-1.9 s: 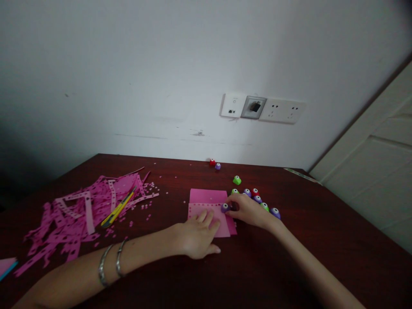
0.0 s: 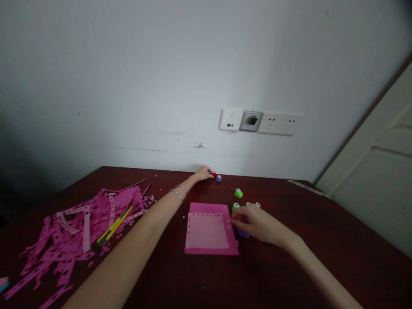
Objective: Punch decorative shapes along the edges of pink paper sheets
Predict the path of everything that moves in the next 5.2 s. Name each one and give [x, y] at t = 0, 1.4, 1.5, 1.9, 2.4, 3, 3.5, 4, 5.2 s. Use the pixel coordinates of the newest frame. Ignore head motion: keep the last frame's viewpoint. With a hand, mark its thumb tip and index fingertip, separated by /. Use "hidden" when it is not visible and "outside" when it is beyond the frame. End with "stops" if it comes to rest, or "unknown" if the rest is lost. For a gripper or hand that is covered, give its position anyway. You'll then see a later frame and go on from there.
red craft punch: [213, 174] [221, 214] [223, 215] [225, 218] [229, 222] [229, 223] [232, 217] [230, 218] [229, 219]
left hand: [214, 178]/[212, 176] [223, 222]/[219, 214] [225, 225]/[221, 216] [226, 228]/[223, 219] [208, 218]/[206, 211] [204, 217]/[206, 214] stops
right hand: [237, 222]/[235, 228] [232, 224]/[227, 212] [232, 225]/[228, 215] [230, 226]/[229, 223] [234, 226]/[231, 223] [235, 227]/[230, 225] [237, 222]/[231, 219] [235, 223]/[229, 219] [234, 222]/[227, 219]

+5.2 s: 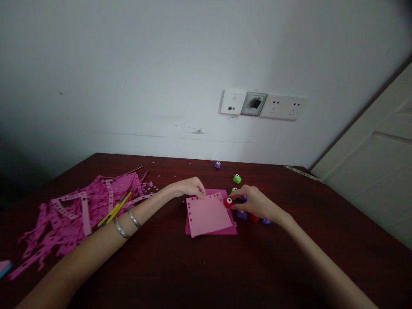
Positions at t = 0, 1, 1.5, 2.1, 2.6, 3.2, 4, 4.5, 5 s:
light pink paper sheet with punched edges: [209, 214] [211, 216] [209, 218] [207, 219] stops
red craft punch: [228, 203] [225, 207] [224, 210] [224, 212] stops
left hand: [205, 199]/[205, 199] [207, 201]/[207, 202] [209, 203]/[206, 204] [212, 203]/[209, 198] [219, 202]/[212, 214] [222, 200]/[215, 214] [229, 207]/[215, 216] [231, 208]/[215, 215] [226, 206]/[213, 210]
right hand: [233, 205]/[226, 202] [228, 210]/[224, 208] [227, 217]/[225, 211] [229, 202]/[232, 205] [224, 203]/[237, 226] [219, 205]/[236, 226] [220, 208]/[228, 225] [222, 212]/[223, 226] [220, 208]/[226, 220]

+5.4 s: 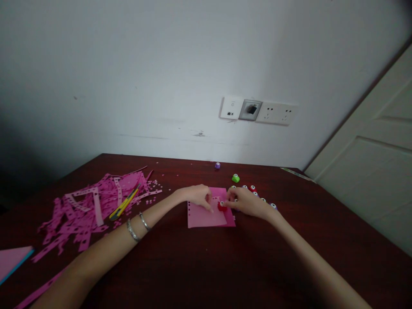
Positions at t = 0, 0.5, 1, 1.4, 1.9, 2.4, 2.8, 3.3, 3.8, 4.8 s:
red craft punch: [222, 206] [223, 205] [245, 183] [262, 188] stops
purple craft punch: [218, 166] [218, 166] [218, 166] [218, 166] [218, 166] [218, 166] [217, 165] [217, 165] [216, 163] [222, 195]
left hand: [214, 213]/[207, 206] [212, 215]/[208, 207] [211, 214]/[207, 206] [211, 214]/[207, 206] [211, 214]/[207, 206] [212, 195]/[209, 194] [220, 168]/[212, 167] [220, 168]/[214, 165] [217, 166]/[213, 166] [222, 203]/[222, 198]
right hand: [223, 203]/[228, 203] [226, 208]/[223, 206] [247, 187]/[246, 184] [262, 190]/[264, 189] [263, 187]/[265, 186] [246, 185]/[245, 188] [233, 196]/[233, 202] [234, 197]/[233, 202] [239, 190]/[237, 194] [227, 203]/[226, 197]

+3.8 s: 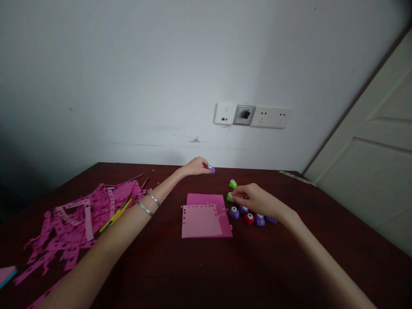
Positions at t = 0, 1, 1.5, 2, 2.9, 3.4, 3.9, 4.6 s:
purple craft punch: [211, 169] [215, 205] [216, 212] [225, 212] stops
left hand: [213, 173]/[209, 172] [216, 212]/[217, 207] [214, 213]/[213, 208] [202, 211]/[202, 205] [203, 202]/[203, 202] stops
right hand: [234, 198]/[233, 201] [222, 212]/[221, 206] [221, 219]/[220, 215] [230, 217]/[229, 215] stops

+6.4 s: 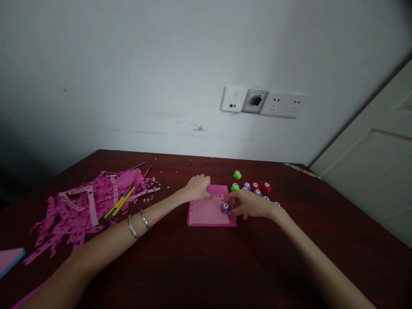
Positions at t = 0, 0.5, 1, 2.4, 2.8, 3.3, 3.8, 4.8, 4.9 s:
purple craft punch: [225, 208] [225, 207] [226, 208] [226, 211] [224, 211] [225, 210] [230, 212] [244, 215] [244, 215]
left hand: [212, 198]/[208, 189] [224, 192]/[216, 205] [226, 196]/[218, 211] [233, 207]/[218, 214] [231, 205]/[217, 210] [208, 210]/[204, 203] [208, 211]/[205, 202] [196, 202]/[193, 196] [196, 200]/[194, 196]
right hand: [230, 214]/[228, 208] [226, 199]/[239, 218] [221, 203]/[239, 223] [220, 207]/[235, 222] [219, 206]/[236, 218] [227, 214]/[223, 205] unknown

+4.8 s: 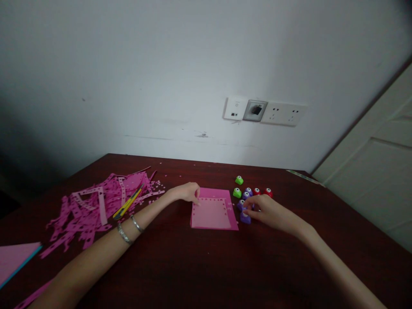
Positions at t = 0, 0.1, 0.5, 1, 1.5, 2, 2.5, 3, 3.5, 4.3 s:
light pink paper sheet with punched edges: [210, 213] [210, 211] [216, 208] [222, 193] [227, 186] [228, 186] [215, 190] [217, 206] stops
left hand: [199, 205]/[197, 200] [199, 203]/[197, 199] [206, 191]/[204, 188] [207, 184]/[207, 180] [210, 192]/[208, 195] [207, 194]/[208, 197] [211, 189]/[212, 191] [226, 196]/[226, 198] [226, 200]/[225, 202] [227, 201]/[225, 203]
right hand: [246, 211]/[244, 215] [245, 210]/[244, 214] [239, 203]/[234, 200] [237, 199]/[238, 204] [242, 194]/[244, 198] [243, 193]/[243, 196] [243, 191]/[240, 190] [227, 197]/[225, 202] [228, 200]/[226, 206] [226, 200]/[225, 208]

